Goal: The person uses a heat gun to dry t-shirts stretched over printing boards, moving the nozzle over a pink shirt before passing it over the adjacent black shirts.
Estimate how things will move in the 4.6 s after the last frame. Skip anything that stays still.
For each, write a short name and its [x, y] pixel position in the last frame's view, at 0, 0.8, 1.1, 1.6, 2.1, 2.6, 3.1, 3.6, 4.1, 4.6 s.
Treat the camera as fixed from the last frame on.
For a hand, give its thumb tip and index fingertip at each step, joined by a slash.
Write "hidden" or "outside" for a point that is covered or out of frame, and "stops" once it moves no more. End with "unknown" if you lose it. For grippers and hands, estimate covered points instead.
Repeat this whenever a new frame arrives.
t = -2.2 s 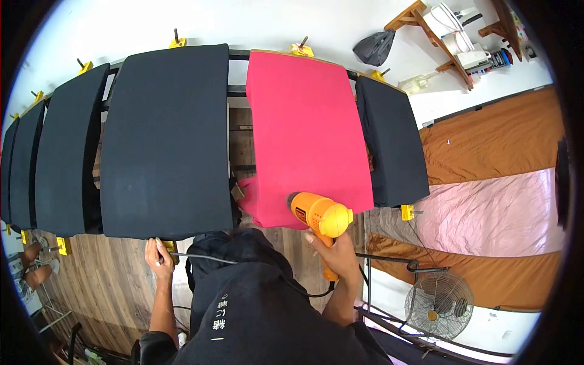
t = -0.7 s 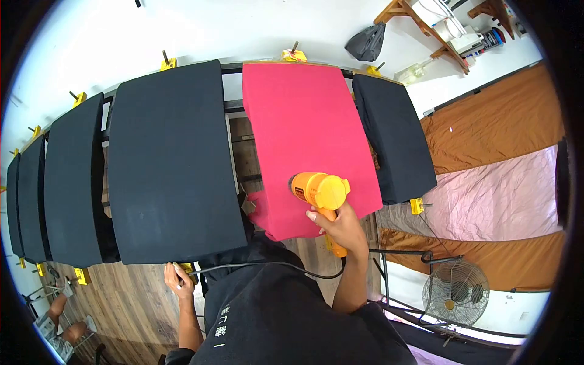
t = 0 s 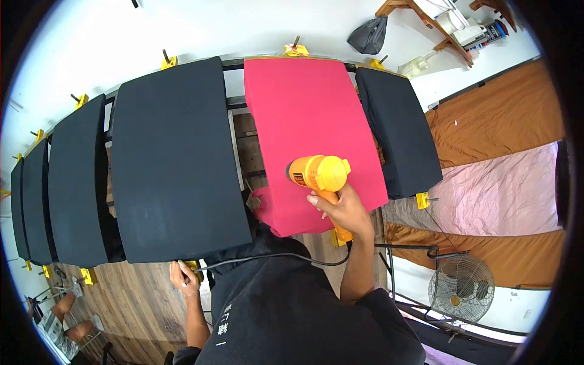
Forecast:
orange heat gun: [322, 178] [322, 179] [322, 188] [325, 201] [325, 221] [328, 235] [327, 228] [321, 215] [319, 196] [313, 180]
right hand: [310, 197]/[317, 180] [311, 199]/[316, 184] [313, 209]/[318, 191] [317, 221]/[321, 203] [314, 241]/[321, 221] [318, 256]/[322, 239] [318, 247]/[323, 229] [311, 235]/[317, 214] [309, 216]/[315, 199] [304, 201]/[311, 182]

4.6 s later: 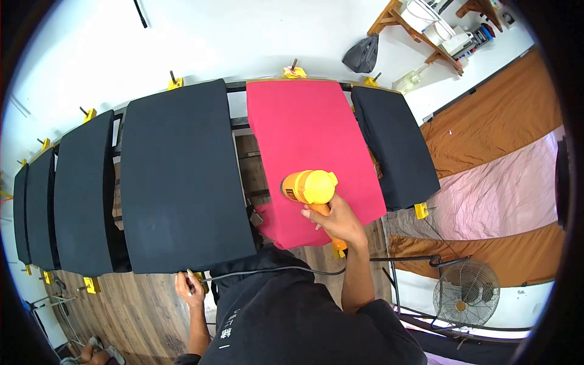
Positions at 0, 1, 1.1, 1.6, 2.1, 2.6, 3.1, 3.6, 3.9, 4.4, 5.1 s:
orange heat gun: [313, 192] [318, 205] [317, 212] [324, 228] [322, 229] [320, 189] [344, 225] [325, 195] [348, 223] [344, 193] [352, 199]
right hand: [305, 211]/[311, 194] [309, 226]/[315, 207] [310, 231]/[316, 212] [316, 247]/[321, 228] [314, 249]/[318, 230] [310, 206]/[318, 188] [332, 243]/[337, 223] [317, 210]/[328, 190] [339, 240]/[344, 222] [340, 214]/[341, 194] [344, 217]/[346, 201]

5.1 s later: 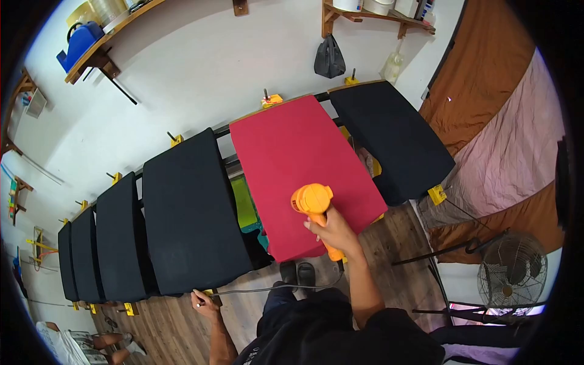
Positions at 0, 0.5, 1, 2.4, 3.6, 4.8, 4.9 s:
orange heat gun: [314, 203] [300, 211] [305, 209] [216, 256] [148, 314] [179, 297] [177, 297]
left hand: [195, 290]/[202, 296] [195, 290]/[201, 295] [198, 290]/[203, 296] [168, 329]/[167, 337] [123, 314]/[119, 306] [119, 300]/[126, 306] [119, 300]/[126, 306]
right hand: [307, 222]/[311, 207] [294, 230]/[299, 213] [295, 230]/[302, 214] [212, 273]/[216, 257] [148, 324]/[151, 312] [174, 308]/[180, 300] [172, 308]/[177, 300]

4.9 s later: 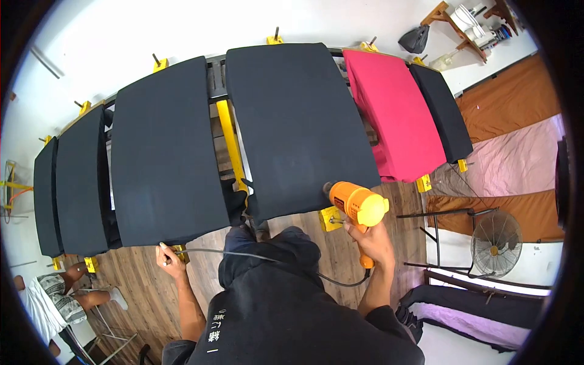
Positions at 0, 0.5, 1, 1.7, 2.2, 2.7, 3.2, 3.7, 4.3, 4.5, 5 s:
orange heat gun: [360, 207] [357, 206] [357, 206] [357, 201] [354, 200] [351, 195] [353, 192] [352, 186] [351, 188] stops
left hand: [162, 244]/[171, 252] [164, 242]/[170, 251] [159, 248]/[153, 242] outside outside outside/[170, 361] [233, 334]/[194, 288] [265, 200]/[212, 192] [132, 347]/[134, 308] [114, 343]/[123, 300] [129, 296]/[152, 291]
right hand: [348, 225]/[351, 213] [346, 226]/[350, 210] [345, 225]/[349, 210] [343, 223]/[348, 207] [341, 221]/[346, 205] [340, 216]/[344, 201] [341, 212]/[347, 199] [342, 205]/[345, 192] [339, 207]/[344, 194] stops

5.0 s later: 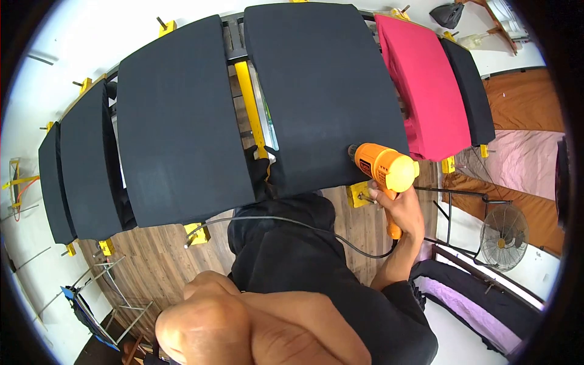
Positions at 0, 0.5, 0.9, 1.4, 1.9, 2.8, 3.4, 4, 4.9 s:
orange heat gun: [386, 171] [387, 167] [386, 169] [385, 174] [390, 170] [391, 157] [386, 160] [385, 146] [380, 135]
left hand: outside/[215, 354] [293, 178]/[249, 185] [217, 201]/[199, 215] [169, 245]/[174, 236] [175, 239]/[182, 232] [172, 228]/[181, 233] [176, 228]/[180, 229] stops
right hand: [372, 192]/[379, 176] [377, 187]/[381, 171] [376, 190]/[381, 174] [376, 194]/[382, 179] [379, 188]/[384, 176] [375, 177]/[381, 165] [372, 179]/[377, 165] [371, 163]/[379, 149] [363, 152]/[372, 137]

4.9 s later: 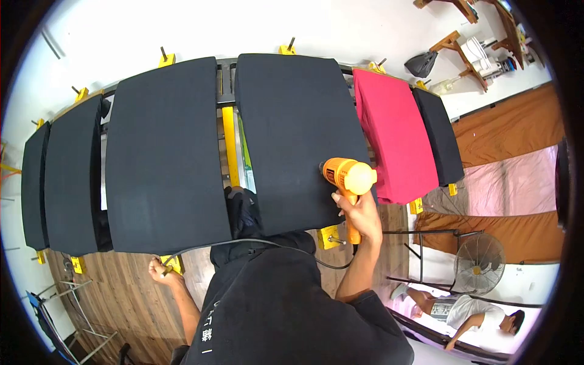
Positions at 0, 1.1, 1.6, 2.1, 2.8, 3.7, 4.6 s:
orange heat gun: [349, 181] [346, 176] [350, 184] [349, 188] [353, 203] [362, 217] [366, 220]
right hand: [334, 196]/[342, 183] [335, 191]/[339, 179] [338, 202]/[340, 188] [336, 204]/[341, 193] [339, 220]/[346, 206] [348, 236]/[355, 218] [352, 236]/[360, 224]

